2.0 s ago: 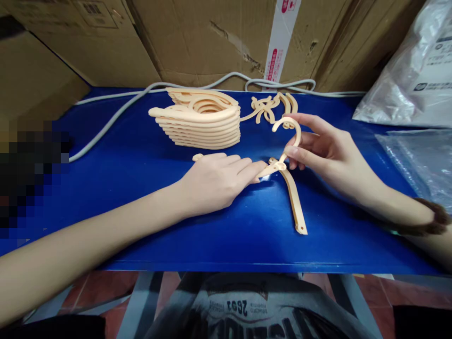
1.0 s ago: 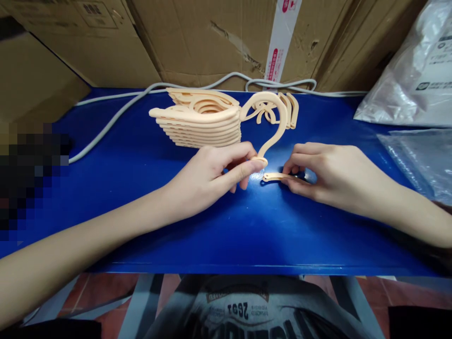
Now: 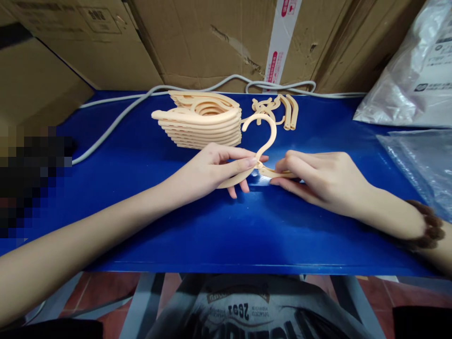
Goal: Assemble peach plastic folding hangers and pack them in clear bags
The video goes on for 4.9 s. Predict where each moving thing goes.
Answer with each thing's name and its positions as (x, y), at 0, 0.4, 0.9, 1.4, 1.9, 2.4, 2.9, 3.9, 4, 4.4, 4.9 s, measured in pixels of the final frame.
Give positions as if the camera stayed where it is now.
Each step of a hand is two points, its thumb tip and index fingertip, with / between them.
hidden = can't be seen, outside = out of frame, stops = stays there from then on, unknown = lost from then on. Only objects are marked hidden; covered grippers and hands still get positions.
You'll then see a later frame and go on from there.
peach folding hanger with hook: (257, 161) (259, 164) (260, 173) (258, 170) (258, 171) (260, 171) (259, 175) (284, 180) (289, 183) (295, 186) (297, 178)
curved peach hanger arm: (281, 174) (281, 170) (276, 176) (283, 177) (288, 181) (284, 186) (289, 178) (282, 133) (281, 135) (278, 142) (279, 151)
left hand: (261, 161)/(267, 171) (263, 167)/(262, 179) (267, 176)/(268, 183) (262, 173)/(269, 177) (262, 173)/(269, 177) (261, 175)/(271, 184) (257, 184)/(257, 178) (264, 199)/(274, 179) (265, 199)/(276, 182) (263, 189)/(270, 178) (252, 178)/(269, 172)
right hand: (276, 180)/(281, 176) (277, 173)/(286, 174) (276, 176)/(285, 180) (275, 180)/(287, 183) (272, 184)/(285, 187) (268, 186)/(284, 189) (275, 180)/(288, 178) (284, 160)/(277, 160) (288, 161)/(276, 159) (295, 155)/(281, 160) (293, 150)/(282, 153)

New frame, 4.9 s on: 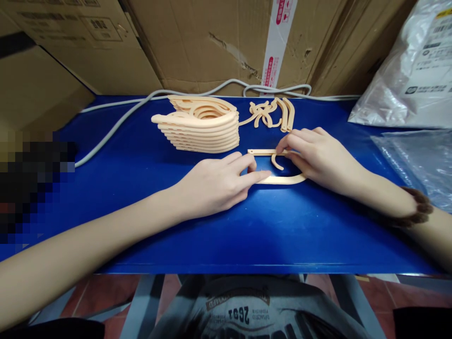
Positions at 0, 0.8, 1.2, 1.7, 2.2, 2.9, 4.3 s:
peach folding hanger with hook: (293, 179) (296, 181) (296, 181) (296, 182) (296, 181) (285, 182) (296, 153)
curved peach hanger arm: (275, 153) (283, 155) (284, 155) (284, 156) (286, 155) (279, 155) (299, 142)
peach hanger extension piece: hidden (274, 111) (269, 98) (277, 96) (284, 148) (260, 175) (247, 164)
left hand: (250, 179)/(266, 173) (255, 184)/(269, 179) (258, 184)/(269, 178) (258, 185)/(268, 179) (266, 183)/(282, 149) (262, 187)/(257, 175) (250, 168)/(255, 158)
right hand: (289, 151)/(279, 155) (270, 109)/(279, 111) (269, 102)/(267, 99) (280, 89)/(291, 89) (303, 142)/(295, 141) (288, 169)/(282, 173) (274, 181)/(282, 180)

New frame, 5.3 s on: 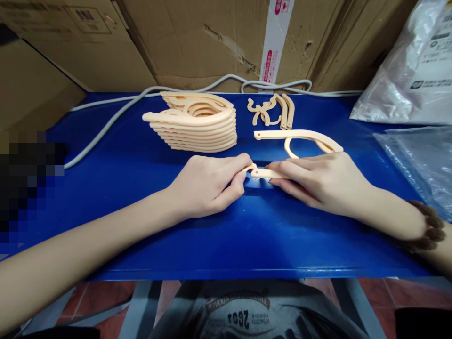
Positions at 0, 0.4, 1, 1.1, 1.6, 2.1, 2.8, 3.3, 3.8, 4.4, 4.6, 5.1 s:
peach folding hanger with hook: (300, 146) (299, 147) (295, 149) (296, 151) (293, 152) (298, 144) stops
curved peach hanger arm: (298, 134) (298, 134) (291, 144) (290, 145) (285, 147) (295, 133) (292, 142) (295, 137) (294, 137) (291, 142) (296, 137) (294, 138)
peach hanger extension piece: (246, 169) (244, 176) hidden hidden hidden (243, 178) (246, 183) (244, 181) (243, 179) (245, 183) (245, 182) (242, 179)
left hand: (243, 171)/(248, 174) (257, 184)/(242, 182) (256, 183)/(238, 177) (255, 182)/(238, 178) (257, 182)/(231, 181) (256, 183)/(239, 183) (252, 185)/(235, 182) (254, 184)/(239, 180) (252, 186)/(233, 183) (254, 183)/(236, 182) (253, 190)/(234, 184) (256, 191)/(236, 184)
right hand: (276, 178)/(272, 173) (274, 183)/(271, 173) (274, 183)/(268, 174) (274, 183)/(267, 176) (274, 186)/(268, 183) (274, 184)/(264, 175) (273, 188)/(268, 181) (272, 185)/(272, 178) (272, 185)/(273, 178) (273, 187)/(271, 180) (272, 184)/(274, 178) (272, 188)/(270, 179)

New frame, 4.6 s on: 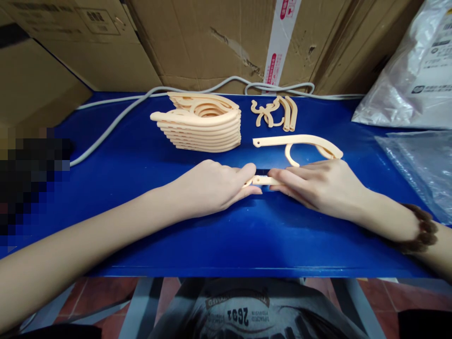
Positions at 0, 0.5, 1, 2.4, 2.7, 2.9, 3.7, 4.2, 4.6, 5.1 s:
peach folding hanger with hook: (301, 147) (300, 148) (303, 147) (291, 157) (291, 156) (291, 156) (290, 153) (284, 178) (293, 169) (296, 175)
curved peach hanger arm: (299, 139) (297, 140) (300, 139) (286, 153) (286, 151) (286, 150) (286, 147) (289, 133) (292, 132) (288, 135)
left hand: (256, 190)/(238, 184) (259, 191)/(239, 184) (260, 188)/(241, 182) (261, 187)/(235, 182) (263, 186)/(238, 183) (260, 185)/(240, 183) (263, 193)/(241, 185) (261, 187)/(238, 186) (257, 177)/(236, 176) (252, 175)/(234, 177)
right hand: (275, 184)/(277, 179) (275, 188)/(273, 180) (278, 187)/(272, 177) (274, 192)/(271, 193) (274, 190)/(272, 192) (274, 190)/(270, 190) (275, 189)/(272, 188) (280, 180)/(279, 171) (298, 142)/(293, 146) (295, 143)/(289, 146)

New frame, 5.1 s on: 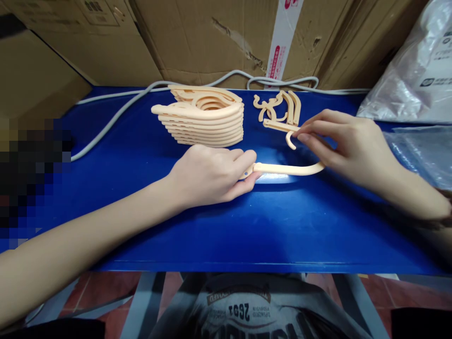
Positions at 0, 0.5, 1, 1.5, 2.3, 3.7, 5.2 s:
peach folding hanger with hook: (301, 170) (302, 183) (302, 185) (300, 182) (301, 176) (264, 190) (250, 174)
curved peach hanger arm: (292, 129) (291, 129) (292, 126) (296, 126) (296, 126) (279, 172) (255, 197)
peach hanger extension piece: (246, 172) (238, 192) (264, 165) (278, 175) (280, 174) (259, 166) (260, 162)
left hand: (256, 170)/(237, 172) (245, 195)/(245, 198) (255, 189)/(263, 191) (259, 174)/(261, 178) (261, 183)/(261, 176) (259, 169)/(248, 162) (247, 164)/(254, 165)
right hand: (300, 137)/(293, 141) (297, 148)/(285, 140) (298, 145)/(288, 139) (300, 142)/(291, 139) (304, 140)/(294, 139) (274, 183)/(279, 178) (277, 187)/(281, 186)

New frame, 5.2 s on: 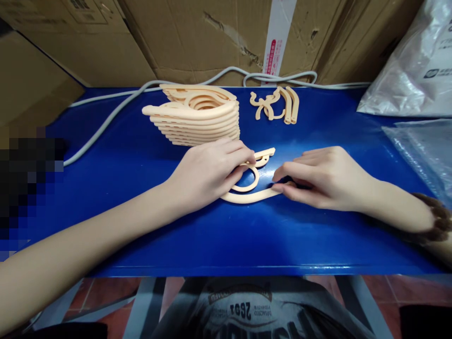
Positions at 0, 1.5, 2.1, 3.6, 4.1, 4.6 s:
peach folding hanger with hook: (247, 174) (252, 170) (254, 167) stops
curved peach hanger arm: (253, 198) (263, 186) (261, 182) (262, 173) stops
small peach hanger clip: (255, 101) (268, 89) (296, 146) (295, 161) (293, 166) (289, 169)
left hand: (244, 164)/(251, 165) (265, 191)/(262, 189) (263, 187)/(259, 187) (263, 180)/(253, 182) (263, 181)/(256, 184) (263, 180)/(258, 181)
right hand: (275, 188)/(280, 186) (270, 90)/(271, 100) (282, 156)/(284, 151) (277, 170)/(286, 175) (278, 172)/(288, 178) (279, 174)/(287, 176)

